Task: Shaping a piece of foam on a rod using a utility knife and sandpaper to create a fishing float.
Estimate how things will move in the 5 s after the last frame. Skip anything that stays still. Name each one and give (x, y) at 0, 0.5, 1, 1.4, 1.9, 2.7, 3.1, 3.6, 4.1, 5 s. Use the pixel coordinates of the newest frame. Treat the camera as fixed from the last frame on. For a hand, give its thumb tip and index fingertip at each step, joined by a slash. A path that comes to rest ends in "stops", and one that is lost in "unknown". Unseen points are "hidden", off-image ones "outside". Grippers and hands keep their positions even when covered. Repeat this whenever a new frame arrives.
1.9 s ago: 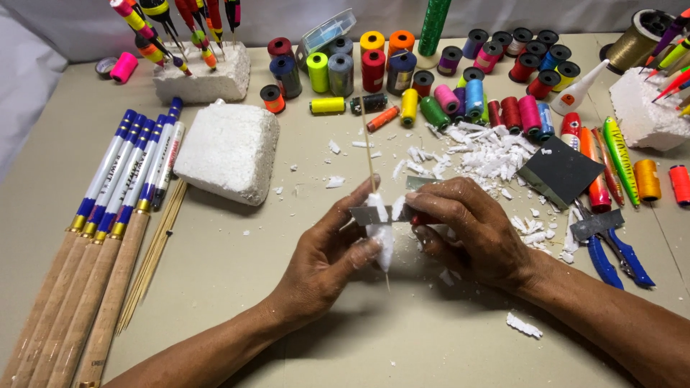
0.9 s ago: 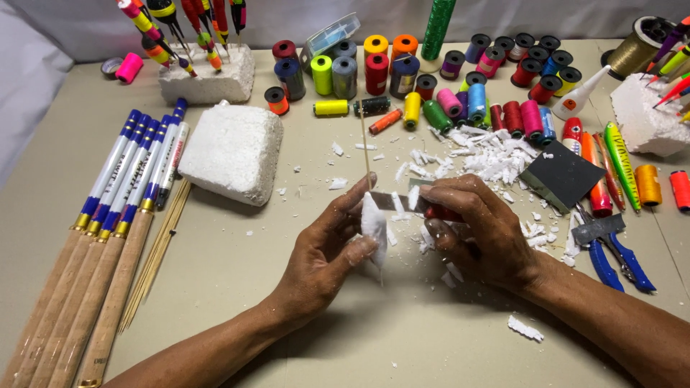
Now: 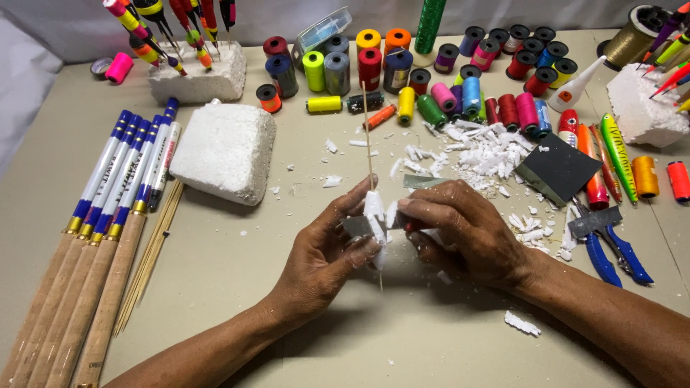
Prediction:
red utility knife: (408, 222) (410, 213) (416, 209) (433, 198) (414, 221) (410, 218) (412, 215) (414, 210) (422, 206) (409, 226)
right hand: (417, 232)/(404, 206) (420, 228)/(408, 197) (420, 223)/(411, 192) (434, 212)/(426, 186) (419, 231)/(407, 205) (419, 229)/(407, 202) (420, 226)/(409, 199) (422, 226)/(411, 195) (425, 223)/(416, 189) (418, 236)/(405, 210)

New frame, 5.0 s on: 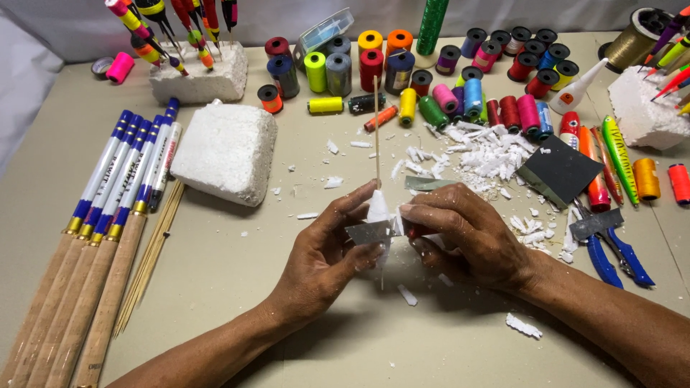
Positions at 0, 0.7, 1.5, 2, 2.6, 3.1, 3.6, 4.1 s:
red utility knife: (411, 227) (415, 219) (419, 215) (428, 208) (411, 228) stops
right hand: (419, 238)/(407, 212) (424, 231)/(411, 201) (425, 228)/(414, 199) (432, 226)/(421, 192) (420, 239)/(407, 212) (420, 235)/(408, 207) (419, 239)/(406, 215) (419, 236)/(408, 208)

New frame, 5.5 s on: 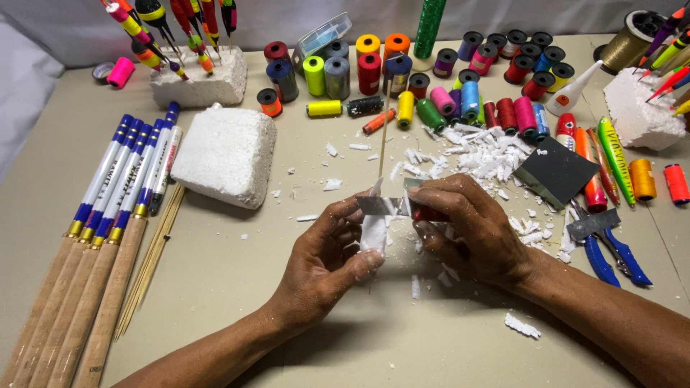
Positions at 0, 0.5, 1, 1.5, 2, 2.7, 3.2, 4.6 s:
white foam float on a wooden skewer: (374, 231) (372, 228) (372, 230) (373, 230) (375, 232) (373, 231) (368, 228) (360, 211)
red utility knife: (420, 211) (411, 231) (410, 226) (409, 222) (409, 220) (414, 213) (422, 207) (435, 180)
left hand: (380, 256)/(375, 200) (383, 256)/(374, 192) (384, 256)/(374, 192) (385, 257)/(374, 194) (387, 258)/(378, 194) (383, 255)/(374, 193) (380, 253)/(370, 194) (366, 233)/(358, 172)
right hand: (425, 227)/(414, 194) (418, 242)/(407, 215) (418, 238)/(405, 211) (418, 236)/(407, 207) (417, 234)/(407, 204) (421, 233)/(411, 198) (427, 236)/(414, 191) (426, 191)/(421, 179)

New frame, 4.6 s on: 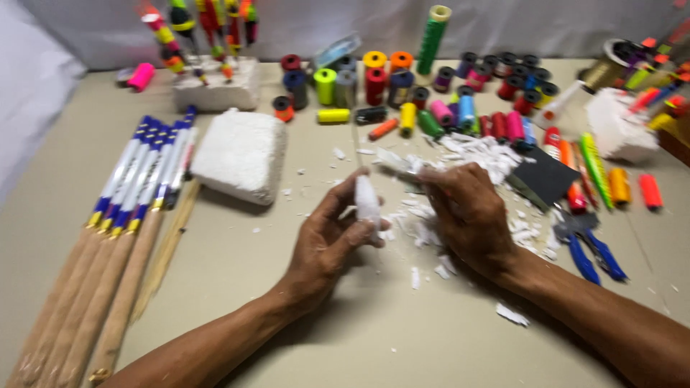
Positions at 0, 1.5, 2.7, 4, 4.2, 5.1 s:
white foam float on a wooden skewer: (368, 205) (492, 150) (416, 200) (355, 200) (360, 197) (366, 194)
red utility knife: (433, 180) hidden (450, 194) stops
sandpaper sheet with green backing: (542, 179) (522, 197) hidden (526, 206) stops
small sandpaper strip: hidden (557, 168) (470, 174) (427, 201) (404, 223) (375, 214)
left hand: (373, 224)/(366, 170) (532, 182)/(514, 151) (431, 211)/(433, 175) (358, 211)/(354, 177) (360, 207)/(354, 174) (378, 214)/(389, 204)
right hand: (425, 189)/(421, 178) (561, 163)/(564, 161) (478, 186)/(479, 163) (418, 207)/(401, 218) (391, 230)/(394, 244) (402, 211)/(405, 200)

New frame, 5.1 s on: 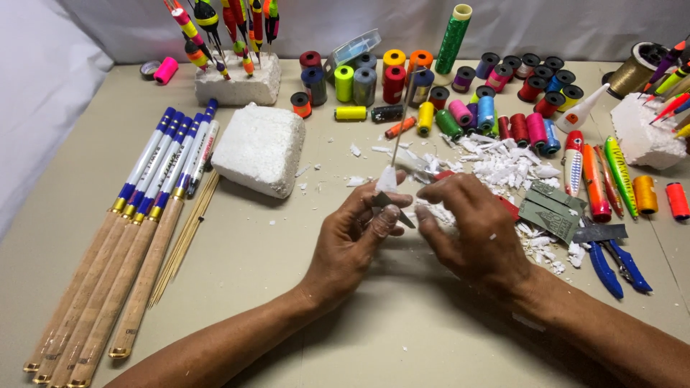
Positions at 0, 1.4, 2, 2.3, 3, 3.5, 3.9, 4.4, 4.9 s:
white foam float on a wooden skewer: (385, 190) (415, 184) (402, 190) (406, 190) (408, 192) (405, 196) (408, 194) (405, 198) (411, 190)
small sandpaper strip: (394, 209) (353, 176) (381, 181) (388, 178) (387, 187) stops
left hand: (396, 209)/(408, 201) (354, 183)/(374, 166) (377, 198)/(378, 178) (380, 201)/(382, 176) (376, 203)/(367, 170) stops
right hand: (420, 209)/(423, 198) (431, 186)/(405, 175) (411, 203)/(404, 172) (405, 200)/(405, 168) (402, 202)/(403, 173) (404, 211)/(403, 183) (404, 209)/(405, 181) (401, 212)/(400, 184) (410, 198)/(408, 172)

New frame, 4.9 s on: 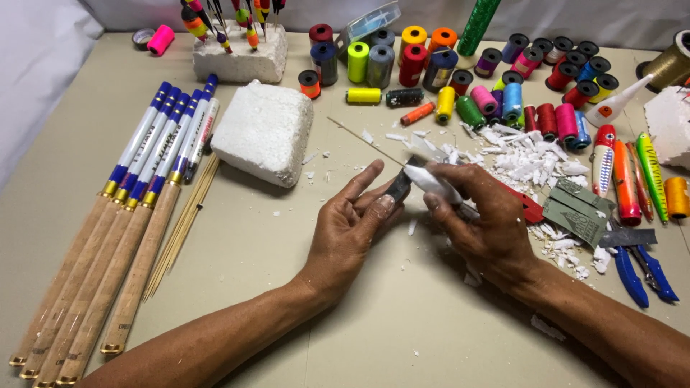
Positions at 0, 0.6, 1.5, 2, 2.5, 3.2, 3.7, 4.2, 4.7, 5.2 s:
right hand: (430, 194)/(429, 165) (428, 207)/(424, 181) (426, 214)/(425, 186) (428, 211)/(428, 180) (430, 206)/(428, 180) (432, 195)/(429, 169) (432, 194)/(426, 168) (429, 197)/(422, 171) (426, 203)/(425, 174) (419, 210)/(414, 184)

